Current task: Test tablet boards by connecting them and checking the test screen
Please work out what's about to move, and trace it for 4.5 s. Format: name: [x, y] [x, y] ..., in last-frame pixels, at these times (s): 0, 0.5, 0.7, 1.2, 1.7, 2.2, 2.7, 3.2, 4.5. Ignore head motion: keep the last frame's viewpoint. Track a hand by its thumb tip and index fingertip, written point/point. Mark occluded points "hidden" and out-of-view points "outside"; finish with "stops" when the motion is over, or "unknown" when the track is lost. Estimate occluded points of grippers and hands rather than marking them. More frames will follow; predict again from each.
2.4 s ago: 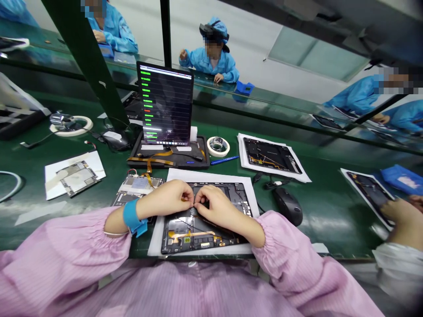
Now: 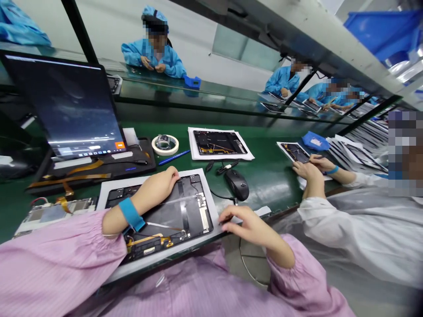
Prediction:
tablet chassis on white sheet: [162, 216] [162, 221] [165, 221] [170, 216] [162, 221] [163, 222] [164, 219] [168, 216] [166, 217]
black charging cable: [228, 200] [213, 205] [215, 206] [209, 200] [218, 202] [213, 202] [209, 202] stops
left hand: [177, 176]/[176, 178] [184, 182]/[182, 186] [184, 182]/[182, 186] [184, 179]/[183, 181] [183, 181]/[180, 185] [183, 181]/[180, 186] [183, 181]/[181, 185] [23, 126]/[27, 116] [62, 121]/[53, 120]
right hand: [223, 224]/[219, 222] [215, 206]/[209, 204] [216, 204]/[209, 203] [213, 206]/[207, 201] [216, 206]/[212, 194] [215, 206]/[210, 201] [212, 206]/[207, 201] [211, 204]/[208, 198] [211, 205]/[208, 198]

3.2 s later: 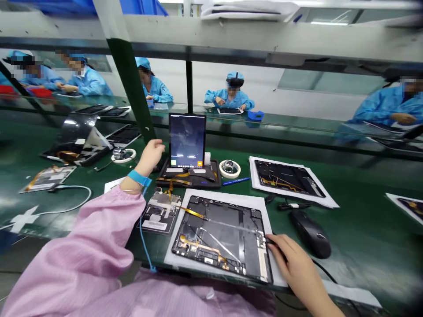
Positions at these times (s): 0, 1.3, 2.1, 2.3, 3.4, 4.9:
short black USB adapter cable: hidden hidden hidden hidden [279, 249] [264, 246]
left hand: [166, 149]/[167, 144] [178, 148]/[174, 146] [185, 137]/[168, 128] [239, 184]/[237, 182] [246, 208]/[242, 211] [247, 208]/[244, 212]
right hand: [271, 246]/[267, 237] [271, 247]/[268, 237] [271, 246]/[267, 236] [273, 245]/[266, 240] [289, 261]/[282, 244] [260, 249]/[260, 231]

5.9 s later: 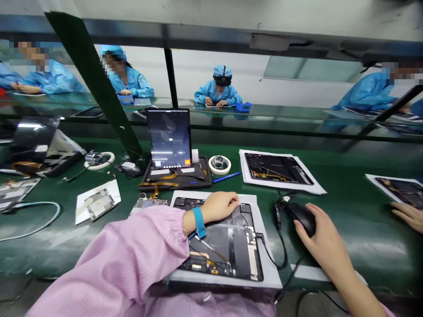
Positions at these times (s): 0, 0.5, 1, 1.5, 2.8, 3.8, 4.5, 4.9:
tablet chassis on white sheet: [215, 238] [213, 238] [211, 240] [211, 239] [217, 239] [216, 240] [207, 243] [207, 243]
blue pen: [226, 177] [226, 177] [226, 177] [226, 177] [226, 177] [226, 177] [221, 184] [270, 225]
black computer mouse: [301, 217] [304, 225] [304, 225] [304, 225] [302, 221] [301, 227] stops
short black USB adapter cable: [278, 253] [263, 237] hidden hidden hidden hidden hidden hidden
black USB adapter cable: [282, 202] [282, 202] [310, 217] [255, 204] [263, 192] stops
left hand: [240, 203]/[239, 205] [239, 204]/[237, 208] [239, 205]/[236, 209] [240, 205]/[236, 209] [240, 204]/[238, 205] [241, 197]/[241, 197] [161, 162]/[156, 161] [195, 212]/[189, 208]
right hand: [297, 222]/[305, 206] [262, 237]/[264, 243] [339, 227]/[314, 226] [260, 236]/[259, 235] [297, 224]/[307, 206] [278, 253]/[270, 242] [234, 180]/[231, 177] [254, 217]/[256, 215]

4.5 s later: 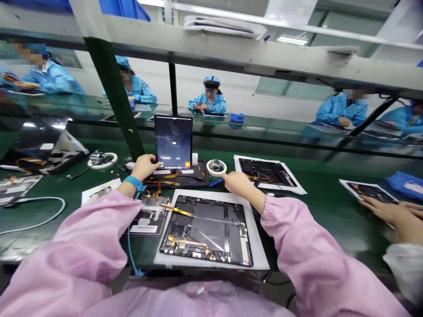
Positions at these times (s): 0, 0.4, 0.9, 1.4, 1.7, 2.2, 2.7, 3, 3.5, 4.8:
blue pen: [217, 182] [257, 214] [263, 215] [260, 215] [222, 187] [216, 181] [223, 177] stops
left hand: [162, 162]/[156, 162] [194, 205]/[188, 202] [195, 217]/[186, 218] [189, 216]/[188, 219] [189, 216]/[190, 218] [191, 216]/[191, 219] [190, 196]/[190, 199] [185, 189]/[185, 191] [182, 182]/[182, 185] [185, 186]/[189, 188]
right hand: [228, 180]/[225, 178] [245, 209]/[247, 208] [247, 214]/[249, 217] [244, 205]/[244, 207] [230, 181]/[227, 178] [220, 168]/[215, 161] [219, 192]/[220, 189] [219, 200]/[222, 191] [212, 200]/[217, 196] unknown

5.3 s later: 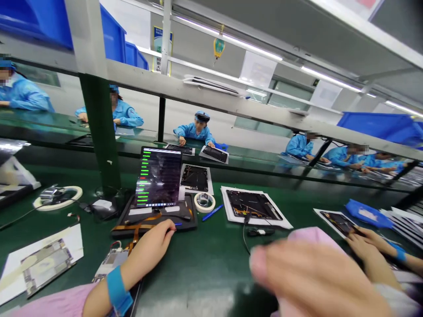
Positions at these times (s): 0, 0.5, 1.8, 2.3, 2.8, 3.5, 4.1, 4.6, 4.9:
tablet chassis on white sheet: [254, 205] [254, 205] hidden [260, 188] [203, 293] [196, 286] [196, 290] stops
left hand: [171, 230]/[174, 232] [173, 232]/[171, 232] [174, 235]/[171, 235] [174, 234]/[172, 233] [162, 212]/[159, 212] [176, 263]/[177, 266] [174, 271]/[179, 274] [175, 272]/[179, 276] [182, 273]/[180, 277]

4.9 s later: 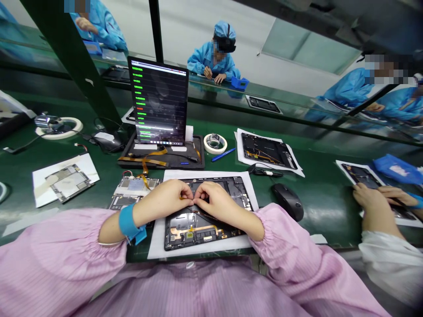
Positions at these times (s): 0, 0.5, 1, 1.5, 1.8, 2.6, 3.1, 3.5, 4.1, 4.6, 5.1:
tablet chassis on white sheet: [208, 214] [209, 215] [206, 209] [210, 208] [213, 209] [207, 214] [211, 222] [211, 222] [218, 217] [218, 219] [210, 218]
black charging cable: hidden hidden hidden hidden hidden [271, 219] [262, 215] [259, 217] [257, 213] [257, 214] [265, 213]
left hand: [194, 201]/[192, 203] [190, 201]/[192, 204] [189, 197]/[188, 197] [173, 138]/[171, 123] [218, 176]/[214, 177] [226, 179]/[223, 182] [231, 186]/[226, 189] stops
right hand: [197, 201]/[198, 200] [198, 202]/[198, 200] [194, 198]/[195, 198] [256, 205]/[254, 199] [254, 213]/[251, 204] [279, 261]/[272, 256] [266, 216]/[257, 212] [263, 220]/[254, 214] [260, 220]/[253, 212] [261, 220]/[252, 213] [271, 220]/[264, 213]

